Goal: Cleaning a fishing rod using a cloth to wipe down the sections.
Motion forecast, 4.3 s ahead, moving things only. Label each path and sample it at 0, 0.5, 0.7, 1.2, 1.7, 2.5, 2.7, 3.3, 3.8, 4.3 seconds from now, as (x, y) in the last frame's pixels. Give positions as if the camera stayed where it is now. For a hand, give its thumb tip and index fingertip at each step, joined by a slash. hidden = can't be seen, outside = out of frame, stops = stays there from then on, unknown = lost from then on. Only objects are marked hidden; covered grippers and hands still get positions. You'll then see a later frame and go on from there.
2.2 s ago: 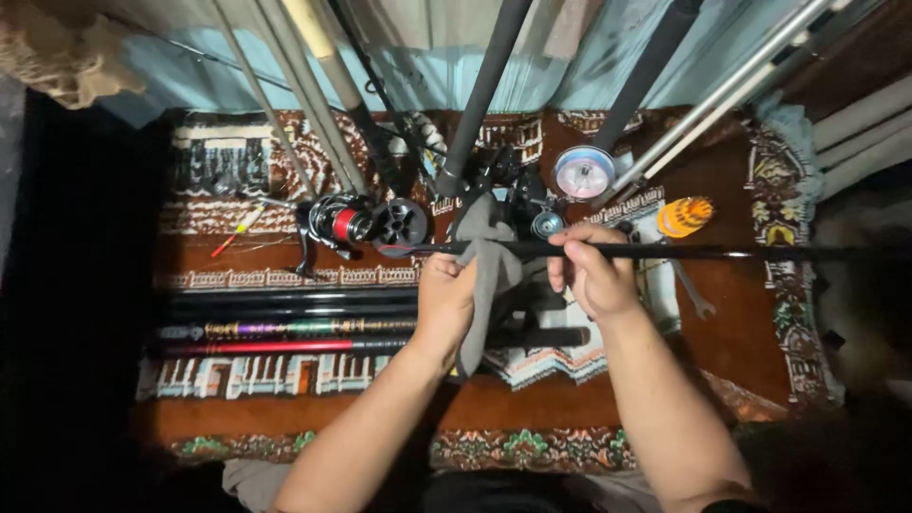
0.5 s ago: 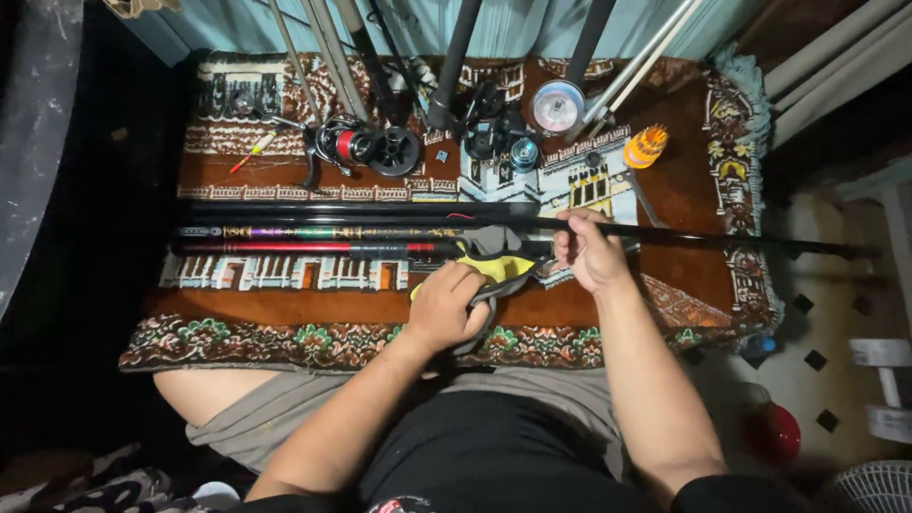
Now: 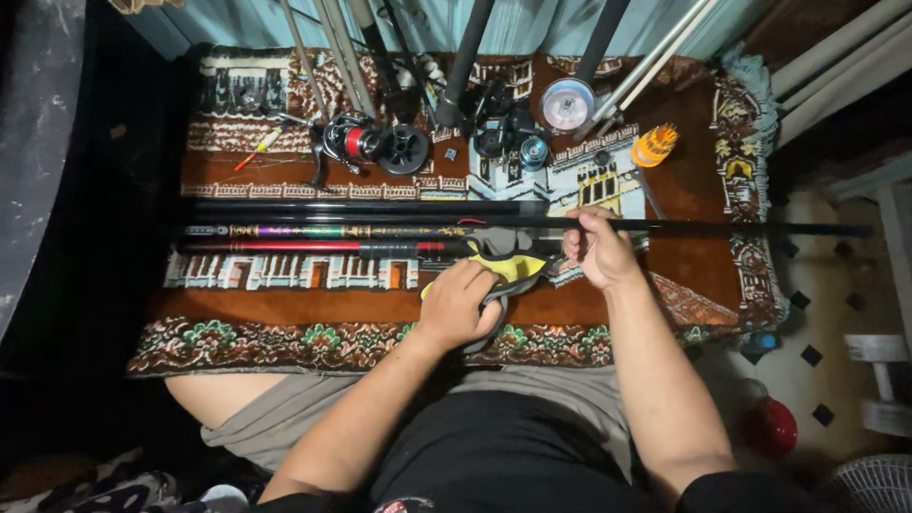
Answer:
yellow and gray cloth: (503, 268) (506, 286) (510, 295) (514, 303) (502, 285) (467, 257) (463, 253) (468, 244) (470, 242) (475, 245)
right hand: (582, 216)/(570, 213) (584, 221)/(571, 217) (584, 222)/(571, 218) (588, 222)/(575, 219) (586, 219)/(572, 217) (592, 227)/(576, 226) stops

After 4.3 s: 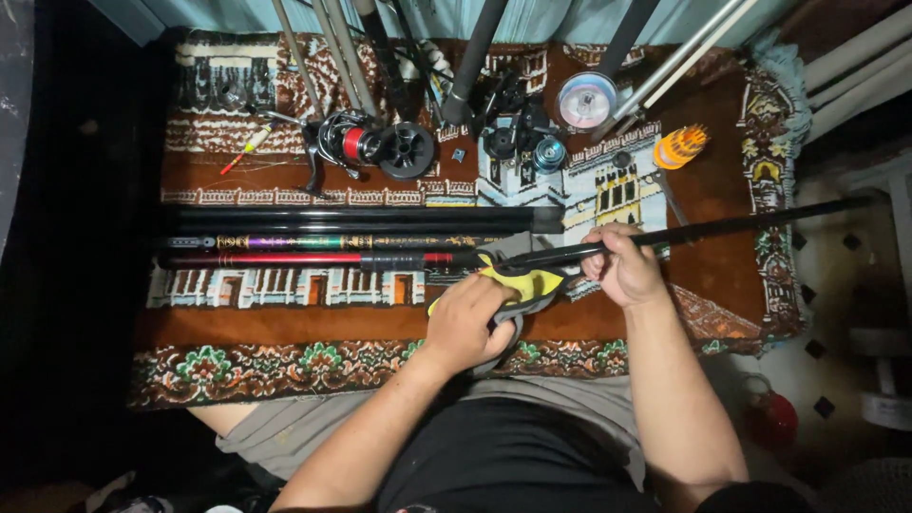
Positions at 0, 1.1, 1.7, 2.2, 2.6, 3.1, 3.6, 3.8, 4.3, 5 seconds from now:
yellow and gray cloth: (516, 284) (539, 340) stops
thin black rod section with red tip: (684, 232) (685, 243) (685, 246) (712, 248) (715, 245) (725, 244) stops
black rod section with gray end: (353, 227) (353, 227) (351, 229) (349, 231) (350, 231) (338, 244) (328, 252) (328, 253) (339, 248) (347, 250)
left hand: (510, 318)/(513, 296) (511, 323)/(498, 300) (496, 245)/(491, 230) (499, 249)/(486, 224) (497, 247)/(487, 222) (503, 238)/(477, 216) (484, 253)/(444, 242) (482, 252)/(441, 243) (498, 252)/(459, 238) (515, 260)/(480, 244)
right hand: (607, 238)/(591, 241) (616, 228)/(598, 227) (624, 224)/(606, 223) (636, 220)/(609, 228) (635, 220)/(606, 228) (639, 221)/(613, 234) (645, 218)/(618, 231) (647, 219)/(620, 233) (642, 220)/(620, 237) (634, 219)/(609, 233)

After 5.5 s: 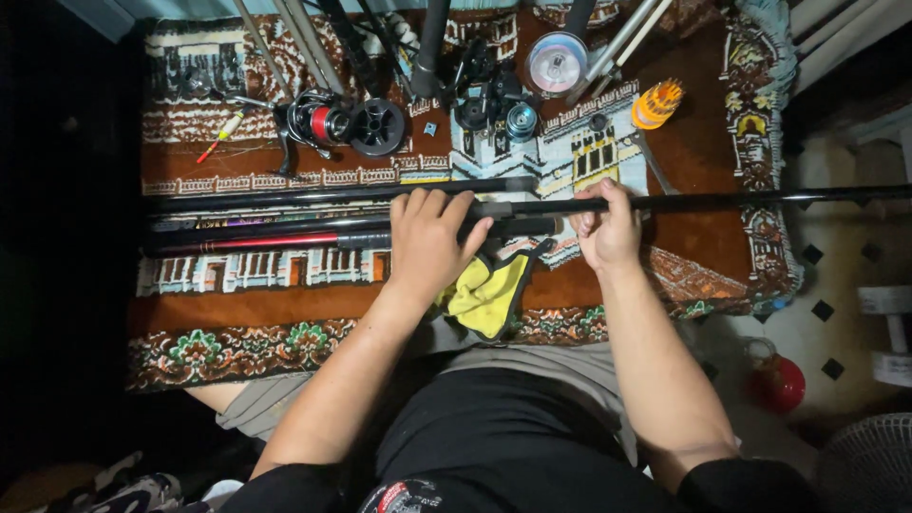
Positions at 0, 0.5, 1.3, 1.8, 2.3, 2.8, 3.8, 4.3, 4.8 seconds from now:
yellow and gray cloth: (483, 292) (483, 292) (485, 299) (501, 266) (507, 255) (515, 236) (512, 234) (539, 229) (557, 228)
thin black rod section with red tip: (712, 200) (723, 196) (723, 175) (724, 183) (724, 205) (726, 195) (730, 218) (726, 212) (686, 207)
black rod section with gray end: (321, 225) (328, 224) (325, 213) (326, 224) (326, 236) (323, 236) (326, 244) (330, 237) (333, 239)
left hand: (491, 222)/(468, 201) (522, 219)/(517, 200) (497, 206)/(493, 184) (508, 211)/(507, 189) (512, 223)/(513, 197) (489, 219)/(511, 204) (489, 233)/(502, 221) (491, 233)/(496, 214) (484, 230)/(484, 212)
right hand: (606, 181)/(580, 195) (585, 184)/(561, 191) (531, 258)/(537, 269) (540, 215)/(532, 222) (528, 205)/(515, 211) (523, 214)/(505, 216) (509, 212)/(525, 210) (554, 202)/(563, 210) (612, 193)/(611, 216)

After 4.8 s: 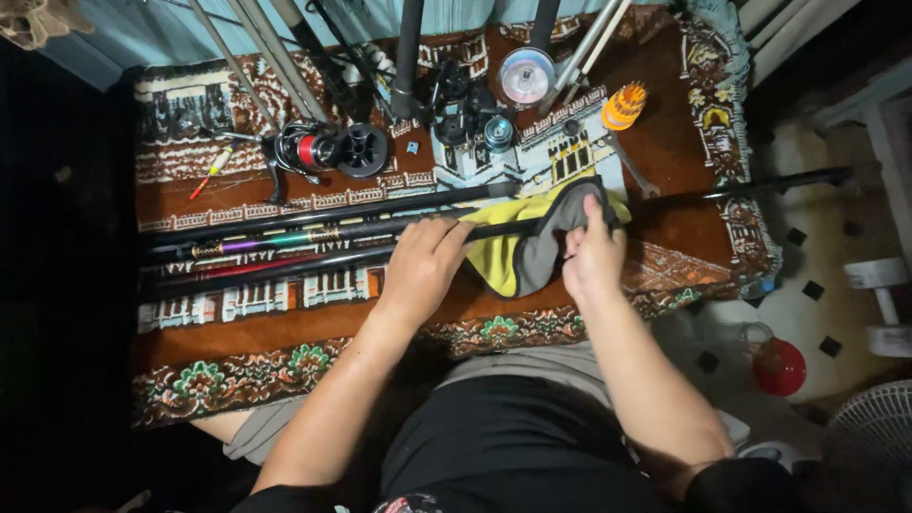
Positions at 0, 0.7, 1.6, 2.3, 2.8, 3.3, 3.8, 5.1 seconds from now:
thin black rod section with red tip: (663, 202) (633, 227) (625, 223) (620, 214) (600, 234) hidden hidden hidden
black rod section with gray end: (328, 262) (335, 254) (342, 246) (348, 245) (345, 245) (348, 247) (352, 246) (358, 244)
left hand: (472, 241)/(471, 224) (493, 244)/(495, 226) (488, 243)/(492, 220) (501, 236)/(502, 219) (492, 246)/(505, 214) (486, 236)/(494, 215) (505, 242)/(497, 215) (530, 247)/(539, 223)
right hand: (591, 196)/(593, 218) (532, 217)/(534, 223) (554, 219)/(553, 230) (572, 220)/(568, 215) (548, 222)/(545, 241) (538, 240)/(532, 240) (572, 239)/(557, 249) (537, 248)/(545, 234)

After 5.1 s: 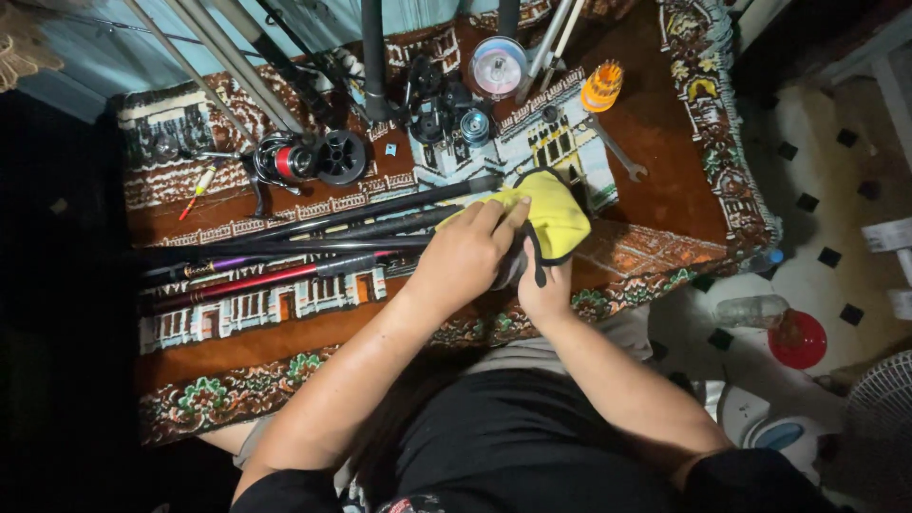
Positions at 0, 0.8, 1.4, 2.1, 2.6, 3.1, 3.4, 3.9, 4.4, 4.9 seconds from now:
yellow and gray cloth: (539, 221) (538, 230) (519, 218) (506, 219) (495, 226) (474, 223) (475, 228) (481, 227) (470, 223) (469, 222)
black rod section with gray end: (342, 247) (354, 237) (372, 227) (325, 269) (320, 274) (290, 351) (282, 315) (285, 299) (300, 268) (310, 265)
left hand: (511, 237)/(519, 210) (496, 235)/(489, 208) (528, 307)/(531, 293) (524, 271)/(511, 246) (510, 262)/(502, 235) (488, 255)/(487, 258) (500, 259)/(489, 245) (515, 256)/(499, 235) (488, 250)/(476, 238) (476, 237)/(463, 225)
right hand: (526, 236)/(533, 221) (498, 253)/(513, 245) (523, 216)/(525, 221) (514, 225)/(509, 238) (523, 244)/(493, 261) (566, 229)/(550, 224) (539, 232)/(529, 232) (529, 242)/(524, 249) (562, 233)/(550, 265) (562, 222)/(548, 253)

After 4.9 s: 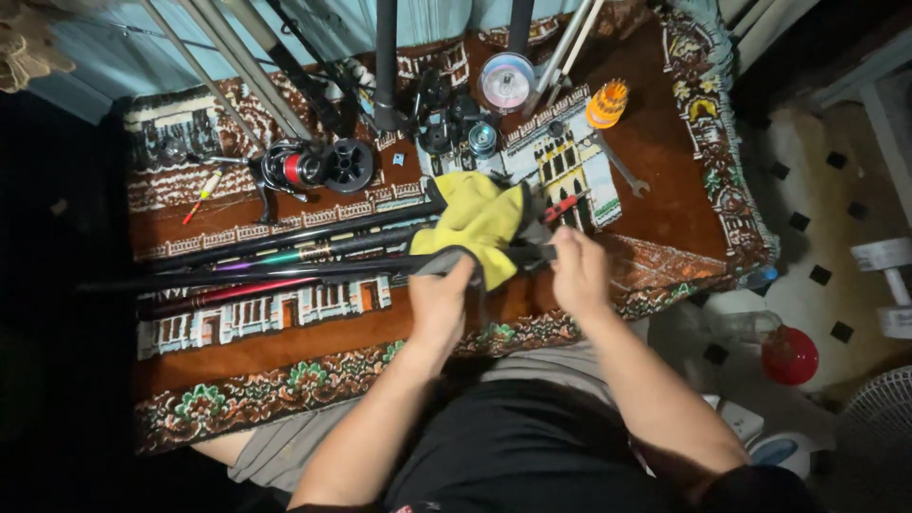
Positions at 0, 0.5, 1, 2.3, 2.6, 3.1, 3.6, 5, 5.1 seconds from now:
yellow and gray cloth: (473, 231) (477, 229) (476, 232) (447, 223) (475, 231) (459, 227) (485, 227) (458, 223) (466, 225)
black rod section with gray end: (314, 269) (313, 263) (312, 282) (347, 247) (314, 275) (329, 251) (351, 234) (405, 250) (403, 252)
left hand: (479, 246)/(467, 234) (491, 261)/(482, 251) (508, 259)/(499, 252) (445, 225)/(436, 217) (519, 259)/(506, 244) (469, 241)/(460, 229) (520, 255)/(514, 242) (468, 237)/(463, 223) (481, 237)/(473, 223)
right hand: (563, 232)/(549, 263) (562, 239)/(549, 257) (568, 233)/(549, 257) (631, 202)/(603, 236) (555, 234)/(536, 256) (630, 217)/(613, 250) (687, 244)/(667, 273) (641, 208)/(610, 219) (589, 216)/(566, 227)

